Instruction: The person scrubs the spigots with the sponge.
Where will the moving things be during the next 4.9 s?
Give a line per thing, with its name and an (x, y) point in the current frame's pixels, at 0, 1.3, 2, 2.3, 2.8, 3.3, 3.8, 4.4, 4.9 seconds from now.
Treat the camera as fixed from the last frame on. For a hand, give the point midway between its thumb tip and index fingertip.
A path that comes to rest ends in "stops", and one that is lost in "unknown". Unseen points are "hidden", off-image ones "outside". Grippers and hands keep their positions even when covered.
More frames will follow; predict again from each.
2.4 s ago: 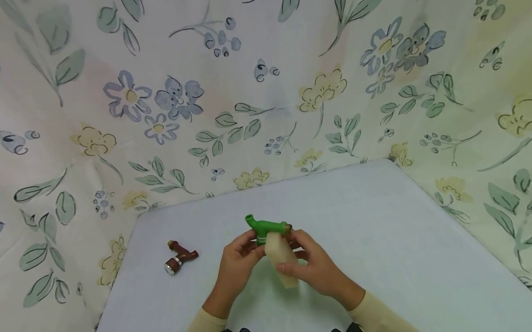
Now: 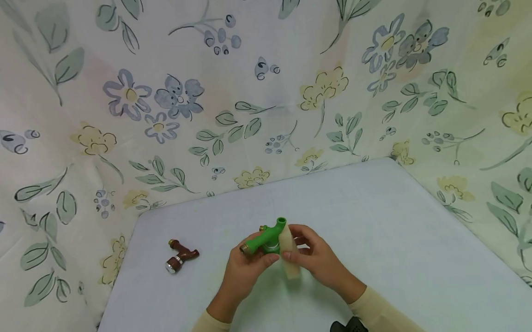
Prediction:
green spigot: (267, 238) (255, 227) (257, 230) (254, 229) (257, 232) (258, 232) (255, 231) (259, 234) (255, 230)
beige sponge: (289, 252) (280, 247) (282, 244) (278, 247) (283, 242) (285, 241) (279, 246) (286, 238) (280, 246)
left hand: (272, 247) (257, 230) (253, 231) (252, 232) (255, 234) (255, 233) (253, 233) (255, 237) (252, 232)

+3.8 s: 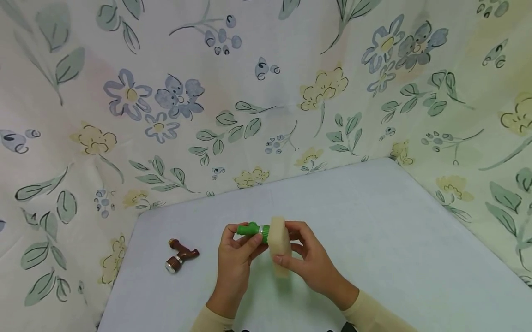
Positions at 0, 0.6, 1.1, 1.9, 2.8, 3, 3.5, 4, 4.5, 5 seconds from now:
green spigot: (255, 231) (256, 235) (258, 231) (253, 236) (227, 224) (229, 232) (230, 243) stops
beige sponge: (279, 245) (286, 238) (281, 245) (280, 245) (292, 239) (295, 239) (296, 241) (301, 237) (315, 233) (321, 233)
left hand: (253, 232) (255, 236) (253, 231) (250, 234) (222, 225) (221, 234) (222, 248) (231, 232) (274, 226) (284, 242)
right hand: (278, 242) (284, 233) (280, 242) (278, 241) (290, 236) (294, 235) (295, 236) (301, 234) (315, 229) (320, 229)

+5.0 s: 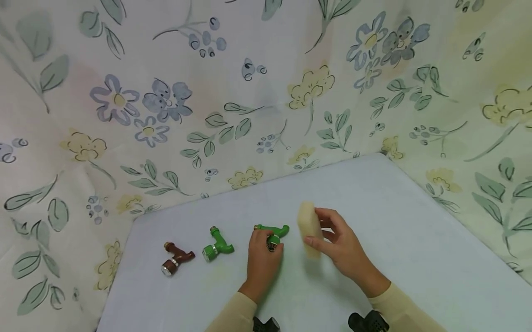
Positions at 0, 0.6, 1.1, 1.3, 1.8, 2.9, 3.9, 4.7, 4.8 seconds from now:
green spigot: (274, 233) (269, 232) (261, 237) (260, 240) (265, 250) (257, 235) (261, 245) stops
beige sponge: (310, 230) (306, 232) (281, 244) (277, 251) (284, 246) (276, 259) (282, 253) stops
left hand: (277, 240) (265, 232) (253, 231) (255, 235) stops
right hand: (310, 226) (305, 230) (280, 241) (274, 248) (280, 241) (274, 256) (279, 248) stops

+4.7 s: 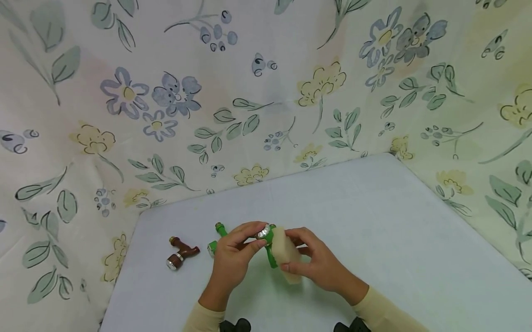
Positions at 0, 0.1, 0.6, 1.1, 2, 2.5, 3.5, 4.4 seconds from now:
green spigot: (269, 243) (269, 243) (275, 247) (269, 241) (267, 227) (271, 233) (274, 234) (271, 229)
beige sponge: (286, 255) (288, 253) (293, 244) (286, 254) (292, 244) stops
right hand: (282, 251) (283, 249) (290, 238) (284, 248) (291, 238) (291, 235) (292, 236) (295, 238)

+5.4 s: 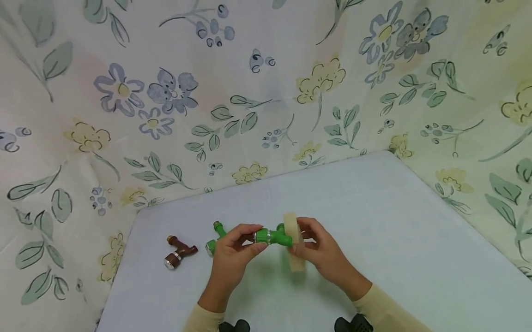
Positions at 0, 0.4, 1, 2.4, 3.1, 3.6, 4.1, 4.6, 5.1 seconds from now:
beige sponge: (294, 242) (297, 239) (293, 245) (295, 242) (295, 243) (295, 245) (287, 239) (290, 237) (297, 230)
left hand: (261, 239) (262, 239) (259, 237) (260, 237) (260, 237) (259, 236) (278, 248) stops
right hand: (293, 235) (295, 232) (290, 238) (292, 236) (291, 236) (293, 238) (288, 233) (288, 230) (296, 224)

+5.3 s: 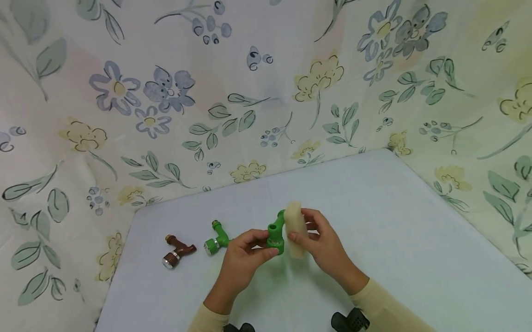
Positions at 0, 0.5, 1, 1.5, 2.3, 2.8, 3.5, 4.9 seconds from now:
beige sponge: (295, 230) (287, 239) (283, 243) (290, 238) (294, 233) (291, 240) (286, 242) (291, 239)
right hand: (295, 224) (285, 233) (281, 238) (288, 232) (292, 228) (288, 233) stops

